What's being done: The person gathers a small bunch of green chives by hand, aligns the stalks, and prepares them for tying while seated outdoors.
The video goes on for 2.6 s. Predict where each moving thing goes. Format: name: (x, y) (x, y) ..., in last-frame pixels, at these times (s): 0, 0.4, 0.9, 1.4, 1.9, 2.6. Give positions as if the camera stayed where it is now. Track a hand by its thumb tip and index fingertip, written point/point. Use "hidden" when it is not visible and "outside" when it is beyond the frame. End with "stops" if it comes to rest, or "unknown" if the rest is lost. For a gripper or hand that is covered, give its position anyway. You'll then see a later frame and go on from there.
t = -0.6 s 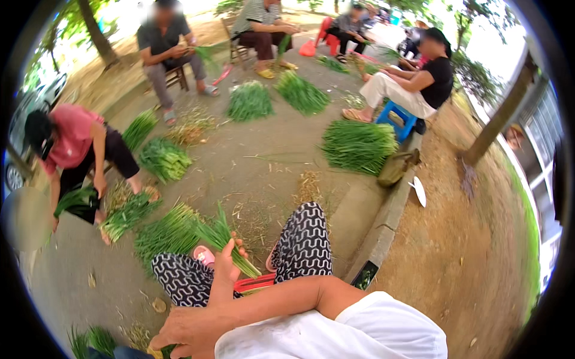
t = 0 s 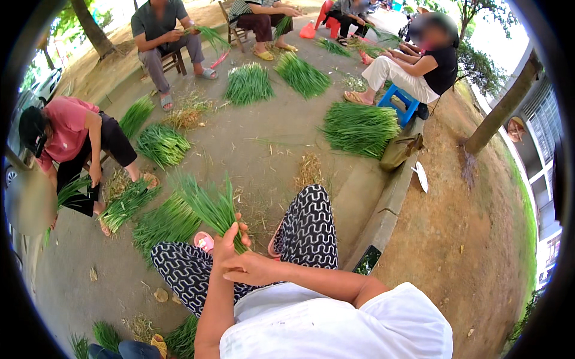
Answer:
small bunch of green chives: (220, 214) (229, 220) (231, 219) (238, 203) (244, 207) (250, 202)
left hand: (235, 223)/(238, 215) (245, 227)/(248, 220) (250, 229)/(255, 233) (261, 232)/(264, 238) (260, 237)/(261, 242) (261, 243)/(261, 244)
right hand: (230, 277)/(230, 274) (246, 249)/(239, 246) (250, 231)/(244, 219) (242, 220)/(243, 203) (245, 215)/(239, 218) (244, 219)/(247, 231)

